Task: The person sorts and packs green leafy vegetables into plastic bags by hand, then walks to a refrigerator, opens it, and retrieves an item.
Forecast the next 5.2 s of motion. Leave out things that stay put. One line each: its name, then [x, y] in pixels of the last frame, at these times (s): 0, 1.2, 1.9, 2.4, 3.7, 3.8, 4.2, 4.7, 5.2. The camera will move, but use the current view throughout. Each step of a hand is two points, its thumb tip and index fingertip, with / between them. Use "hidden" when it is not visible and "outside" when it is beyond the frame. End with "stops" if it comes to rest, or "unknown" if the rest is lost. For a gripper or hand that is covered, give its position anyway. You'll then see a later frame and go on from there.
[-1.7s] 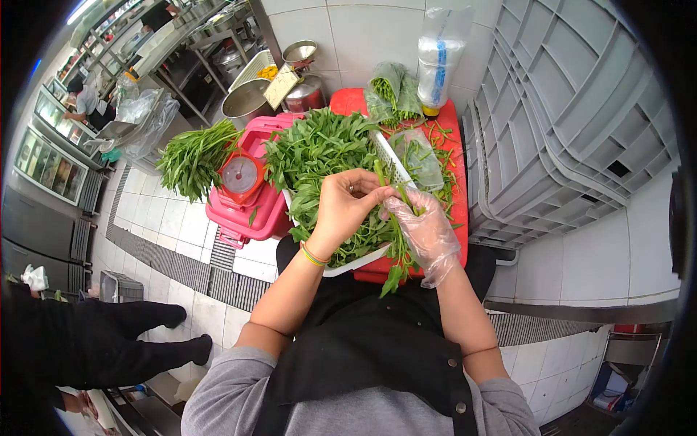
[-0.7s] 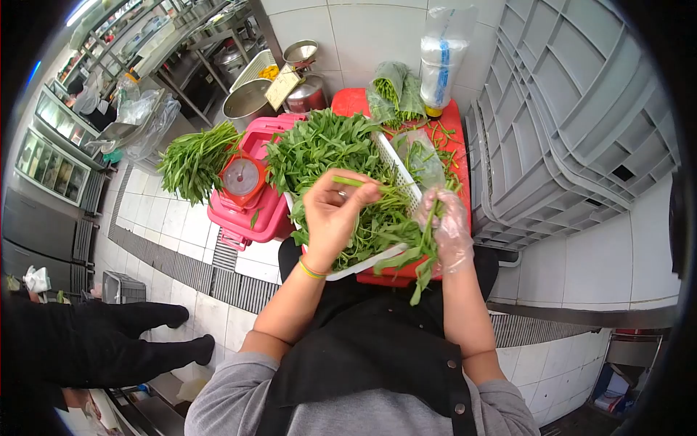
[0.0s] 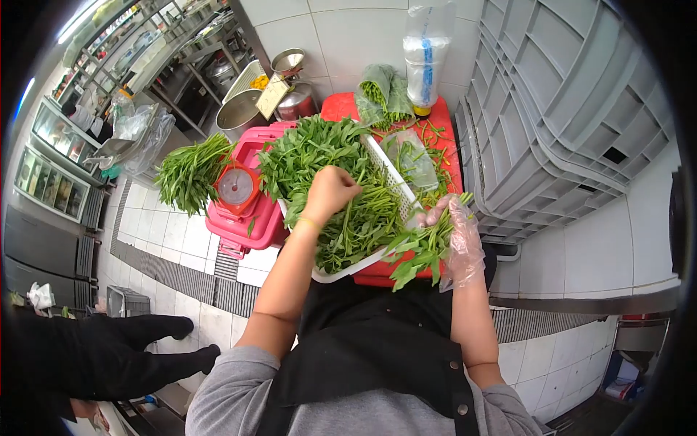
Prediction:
small bunch of leafy greens: [431, 238] [402, 229] [455, 231] [475, 238] [475, 231] [461, 231] [422, 220] [425, 222] [446, 233]
left hand: [358, 188]/[350, 188] [360, 182]/[354, 181] [391, 240]/[388, 226] [331, 179]/[330, 176] [379, 192]/[380, 190] [377, 189]/[379, 189] [390, 209]/[389, 205] [367, 183]/[369, 178] [362, 217]/[360, 198]
right hand: [456, 199]/[443, 208] [377, 211]/[378, 210] [479, 198]/[475, 197] [491, 209]/[485, 201] [497, 193]/[486, 179] [467, 195]/[462, 186] [400, 198]/[401, 194] [403, 214]/[408, 208] [452, 196]/[451, 189]

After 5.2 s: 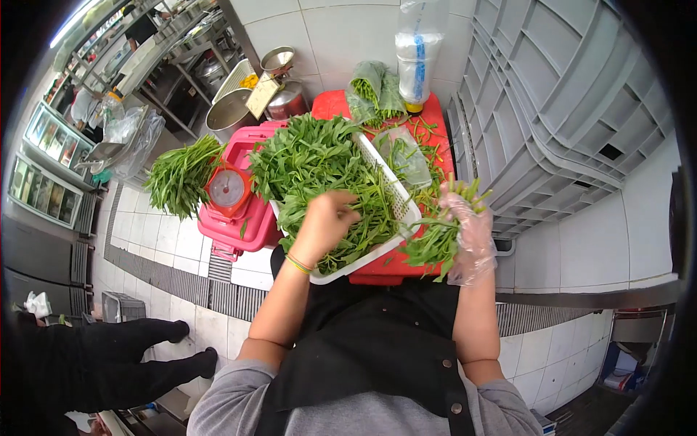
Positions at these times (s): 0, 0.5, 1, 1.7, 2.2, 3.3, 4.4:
small bunch of leafy greens: [442, 232] [443, 231] [447, 241] [447, 245] [433, 248] [391, 235] [484, 237]
left hand: [356, 217]/[354, 198] [344, 204]/[342, 199] [341, 187]/[334, 183] [340, 169]/[335, 167] [307, 145]/[309, 157] [376, 200]/[378, 192] [417, 174]/[409, 167]
right hand: [448, 195]/[446, 188] [459, 190]/[448, 188] [455, 196]/[446, 196] [464, 200]/[455, 201] [434, 204]/[431, 201] [393, 195]/[390, 192] [522, 210]/[515, 209]

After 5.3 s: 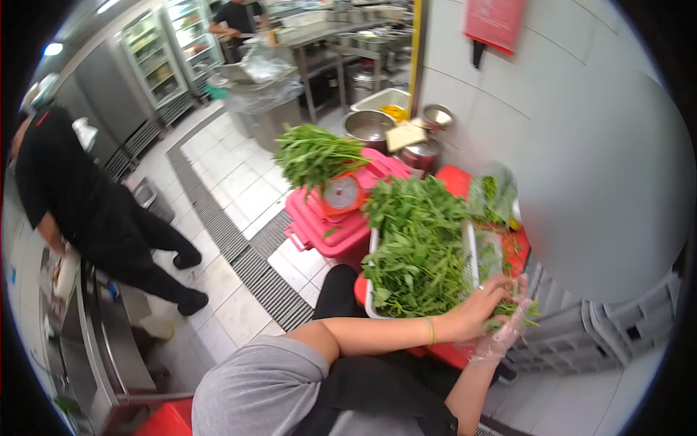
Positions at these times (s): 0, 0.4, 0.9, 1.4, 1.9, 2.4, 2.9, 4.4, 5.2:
small bunch of leafy greens: [503, 316] [466, 290] [447, 292] [447, 302] [342, 148] [324, 146] hidden hidden hidden
large bunch of leafy greens: [316, 155] [316, 155] [316, 155] [316, 155] [316, 155] [323, 157] [322, 153] [343, 146] [459, 288]
left hand: [504, 318]/[515, 292] [453, 300]/[462, 285] [439, 304]/[449, 286] [452, 311]/[458, 290] [339, 158]/[342, 141] [333, 146]/[328, 127] [345, 155]/[343, 119] [371, 159]/[370, 128] [431, 340]/[454, 382]
right hand: [526, 301]/[521, 279] [481, 273]/[474, 274] [474, 271]/[465, 280] [487, 278]/[469, 288] [498, 298]/[494, 280] [498, 309]/[496, 295] [494, 311]/[492, 298] [497, 314]/[490, 304] [440, 321]/[428, 302]

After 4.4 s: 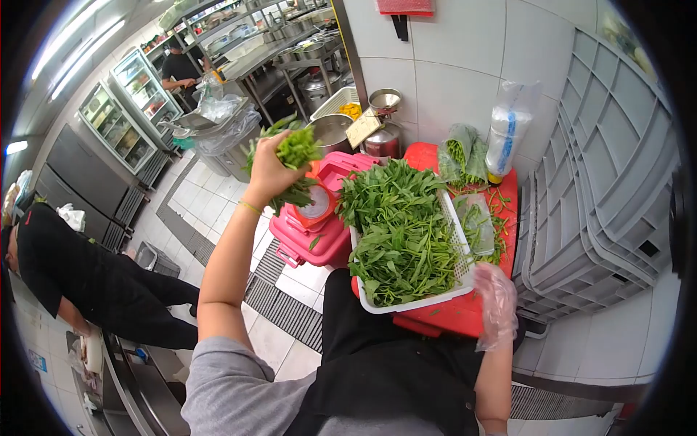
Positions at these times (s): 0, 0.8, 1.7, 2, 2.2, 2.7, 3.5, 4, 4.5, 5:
large bunch of leafy greens: [285, 161] [435, 260] [417, 259] [410, 272] [417, 278] [425, 293] [422, 243] [461, 266] [516, 284] [530, 334]
clear plastic bag: hidden hidden hidden hidden hidden hidden hidden hidden [525, 104] [513, 49]
left hand: [312, 165]/[302, 137] [415, 319]/[446, 356] [438, 294]/[467, 279] [418, 308]/[456, 304] [393, 312]/[462, 296] [414, 308]/[439, 261] [436, 262]/[421, 214] [428, 228]/[476, 226] [519, 196]/[511, 194] [510, 57]/[493, 33]
right hand: [489, 275]/[481, 266] [424, 298]/[414, 282] [407, 304]/[404, 288] [419, 307]/[408, 300] [413, 329]/[419, 297] [414, 330]/[415, 289] [420, 283]/[450, 236] [431, 279]/[456, 249] [497, 295]/[518, 274] [509, 349]/[519, 334]

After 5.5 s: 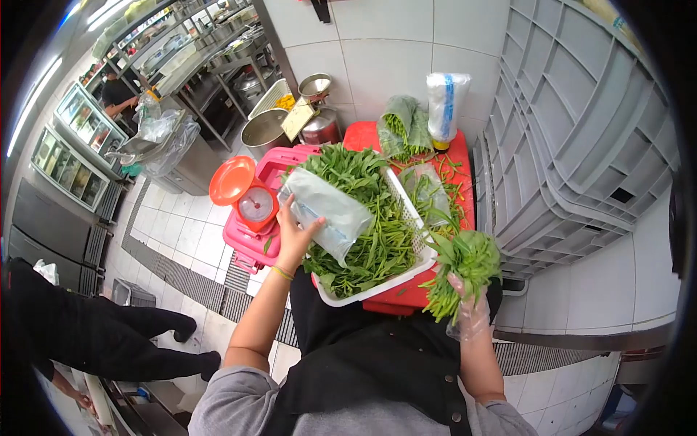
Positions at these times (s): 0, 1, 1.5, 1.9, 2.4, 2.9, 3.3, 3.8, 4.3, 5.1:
large bunch of leafy greens: [464, 268] [351, 261] [373, 253] [390, 241] [383, 228] [397, 226] [395, 225] [417, 204] [402, 198] [384, 214]
clear plastic bag: [326, 211] [280, 229] [311, 204] [349, 202] [334, 188] [368, 195] [367, 196] [386, 175] [369, 168] [361, 195]
left hand: [321, 220]/[292, 195] [335, 257]/[335, 219] [351, 250]/[367, 222] [364, 243]/[388, 214] [373, 233]/[389, 199] [378, 237]/[393, 217] [388, 221]/[383, 214] [415, 232]/[413, 229] [396, 212]/[390, 208] [396, 230]/[382, 212]
right hand: [447, 276]/[460, 250] [352, 276]/[344, 240] [369, 265]/[370, 249] [390, 251]/[386, 216] [402, 223]/[390, 203] [412, 228]/[418, 207] [398, 233]/[413, 201] [423, 212]/[433, 190] [387, 245]/[411, 201] [388, 255]/[394, 204]

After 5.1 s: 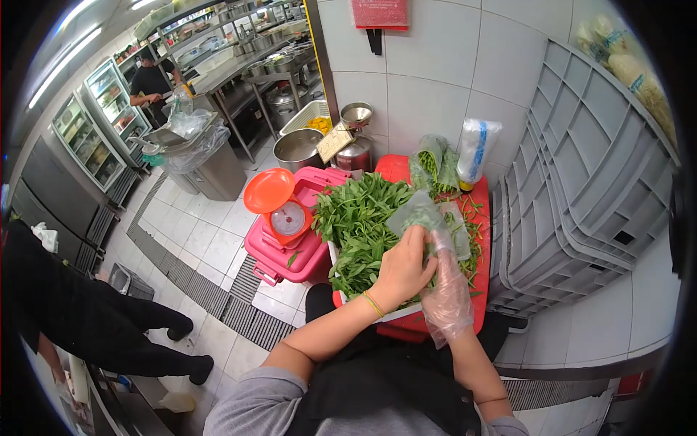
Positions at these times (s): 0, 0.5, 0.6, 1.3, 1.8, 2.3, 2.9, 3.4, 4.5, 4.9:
large bunch of leafy greens: [427, 242] [431, 234] [430, 232] [465, 218] [483, 207] [453, 221] [507, 186] [441, 118] [448, 165] [448, 165]
clear plastic bag: [420, 221] [425, 223] [425, 222] [465, 213] [482, 210] [451, 220] [509, 188] [442, 116] [450, 160] [450, 160]
left hand: [434, 257]/[426, 240] [438, 272]/[459, 255] [439, 271]/[458, 253] [452, 266]/[441, 247] [446, 274]/[446, 267] [456, 259]/[466, 242] [362, 297]/[362, 295] [324, 318]/[323, 316] [391, 239]/[394, 228] [386, 269]/[390, 256]
right hand: [426, 279]/[439, 234] [430, 282]/[431, 258] [436, 264]/[446, 230] [453, 259]/[486, 230] [471, 243]/[504, 221] [454, 250]/[475, 225] [511, 196]/[522, 174] [445, 126]/[449, 103] [437, 242]/[435, 233] [497, 269]/[495, 263]

